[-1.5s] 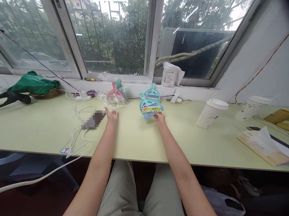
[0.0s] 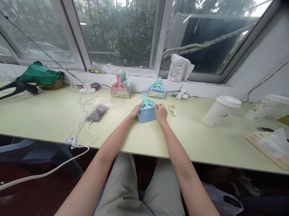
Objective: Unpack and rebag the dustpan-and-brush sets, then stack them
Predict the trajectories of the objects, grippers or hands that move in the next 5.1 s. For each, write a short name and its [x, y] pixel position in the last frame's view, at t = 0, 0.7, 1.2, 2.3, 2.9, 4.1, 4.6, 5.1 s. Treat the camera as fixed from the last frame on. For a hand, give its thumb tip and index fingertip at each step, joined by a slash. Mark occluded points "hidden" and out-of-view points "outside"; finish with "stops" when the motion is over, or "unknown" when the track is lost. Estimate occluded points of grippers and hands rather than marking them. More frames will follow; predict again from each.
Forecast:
teal dustpan: [147, 112] [144, 111] [143, 111] [137, 115] [137, 116] [156, 122] [156, 121] [152, 111]
teal brush with blue bristles: [147, 110] [144, 109] [146, 108] [156, 115] [156, 118] [156, 118] [156, 118] [152, 109]
left hand: [143, 103]/[145, 106] [143, 103]/[145, 105] [142, 102]/[142, 106] [131, 108]/[128, 108] [130, 108]/[129, 109] [146, 113]/[149, 113] [146, 115]/[148, 117] [151, 111]/[150, 106]
right hand: [155, 105]/[155, 106] [151, 104]/[150, 108] [153, 102]/[152, 106] [159, 109]/[158, 112] [155, 114]/[158, 116] [151, 114]/[152, 114] [150, 114]/[151, 114] [160, 103]/[158, 104]

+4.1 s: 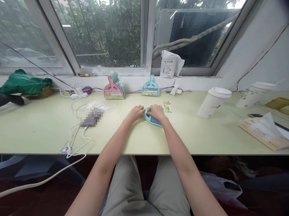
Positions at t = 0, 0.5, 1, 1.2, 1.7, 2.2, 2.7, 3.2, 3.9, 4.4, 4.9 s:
teal dustpan: [153, 120] [153, 120] [148, 110] [139, 105] [132, 105] [135, 105] [139, 103] [142, 105] [142, 104] [142, 104] [146, 103]
teal brush with blue bristles: [153, 116] [153, 117] [148, 108] [139, 104] [132, 103] [134, 104] [139, 102] [142, 103] [141, 102] [141, 102] [145, 101]
colorful label card: [168, 107] [168, 107] [168, 107] [167, 105] [154, 110] [149, 108] [143, 105] [145, 107] [144, 106] [144, 106] [148, 105]
left hand: [142, 113]/[145, 112] [142, 114]/[145, 116] [147, 110]/[145, 105] [136, 105]/[135, 102] [129, 104]/[127, 102] [133, 104]/[130, 103] [139, 106]/[135, 102] [140, 109]/[139, 104] [139, 109]/[138, 103] [138, 106]/[138, 104] [125, 108]/[124, 107]
right hand: [147, 113]/[148, 113] [146, 114]/[147, 113] [155, 101]/[153, 102] [165, 108]/[165, 104] [150, 111]/[150, 111] unknown

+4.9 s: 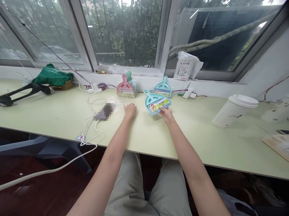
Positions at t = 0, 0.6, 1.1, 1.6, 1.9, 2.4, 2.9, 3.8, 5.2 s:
teal dustpan: [157, 103] [152, 109] [153, 110] [154, 103] [154, 103] [153, 107] [154, 102] [164, 93] [157, 98]
teal brush with blue bristles: [157, 101] [151, 108] [152, 108] [154, 102] [154, 101] [153, 105] [154, 100] [164, 93] [156, 97]
colorful label card: [159, 106] [156, 109] [157, 109] [156, 105] [156, 105] [155, 108] [156, 105] [166, 99] [159, 102]
clear plastic bag: [115, 104] [125, 104] [133, 99] [135, 92] [149, 95] [149, 101] [151, 95] [166, 87] [160, 93]
left hand: [135, 106]/[135, 105] [132, 109]/[134, 108] [135, 105]/[137, 104] [139, 98]/[130, 94] [136, 99]/[130, 100] [147, 104]/[149, 101] [142, 97]/[144, 97] [152, 97]/[152, 95] [152, 102]/[153, 100]
right hand: [159, 107]/[162, 105] [158, 111]/[159, 108] [157, 111]/[158, 109] [157, 107]/[159, 105] [156, 107]/[159, 105] [154, 109]/[157, 107] [157, 105]/[158, 104] [165, 100]/[169, 97] [157, 104]/[159, 103]

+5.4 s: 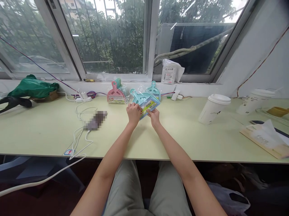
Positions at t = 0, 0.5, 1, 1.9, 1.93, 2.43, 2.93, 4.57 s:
teal dustpan: [146, 103] [140, 104] [139, 104] [150, 100] [150, 99] [152, 101] [150, 101] [148, 108]
teal brush with blue bristles: [145, 102] [140, 102] [141, 102] [150, 99] [150, 99] [152, 101] [149, 100] [148, 107]
clear plastic bag: [144, 100] [138, 101] [138, 102] [148, 98] [148, 97] [151, 100] [149, 100] [147, 107]
left hand: [141, 107]/[142, 108] [144, 109]/[148, 106] [143, 110]/[149, 101] [144, 105]/[134, 100] [144, 105]/[134, 100] [142, 103]/[145, 104] [145, 107]/[146, 105] [142, 110]/[137, 103]
right hand: [146, 109]/[149, 108] [143, 110]/[145, 108] [144, 110]/[145, 108] [151, 106]/[154, 104] [151, 106]/[154, 104] [152, 106]/[155, 105] [151, 107]/[153, 104] [156, 110]/[159, 105]

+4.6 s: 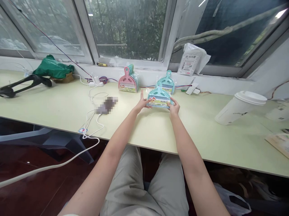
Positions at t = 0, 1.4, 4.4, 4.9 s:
teal dustpan: [159, 99] [124, 84] [125, 82] [124, 81]
teal brush with blue bristles: [159, 98] [123, 84] [125, 82] [124, 81]
colorful label card: [159, 103] [125, 91] [125, 89] [124, 88]
clear plastic bag: [159, 98] [124, 85] [125, 83] [124, 82]
left hand: [153, 100]/[148, 91] [121, 89]/[114, 86] [128, 92]/[131, 90] [131, 92]/[134, 92]
right hand: [167, 102]/[171, 97] [131, 90]/[132, 88] unknown

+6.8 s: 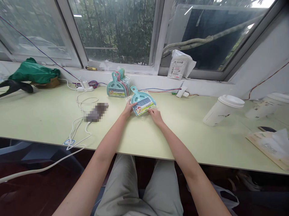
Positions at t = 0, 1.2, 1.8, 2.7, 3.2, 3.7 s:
teal dustpan: [143, 103] [158, 100] [153, 102] [149, 111] [138, 110] [137, 113]
teal brush with blue bristles: [142, 101] [157, 99] [153, 101] [149, 110] [160, 110] [159, 119]
colorful label card: [145, 109] [161, 104] [156, 106] [174, 113] stops
clear plastic bag: [142, 104] [121, 92] [101, 106] stops
left hand: [138, 103]/[136, 99] [114, 102]/[112, 99] [128, 97]/[125, 92] [146, 102]/[148, 106] [132, 103]/[131, 106] [130, 104]/[130, 104]
right hand: [149, 109]/[148, 113] [162, 105]/[164, 103] [158, 107]/[160, 105] [152, 106]/[153, 105] [162, 104]/[159, 106] [157, 113]/[160, 113]

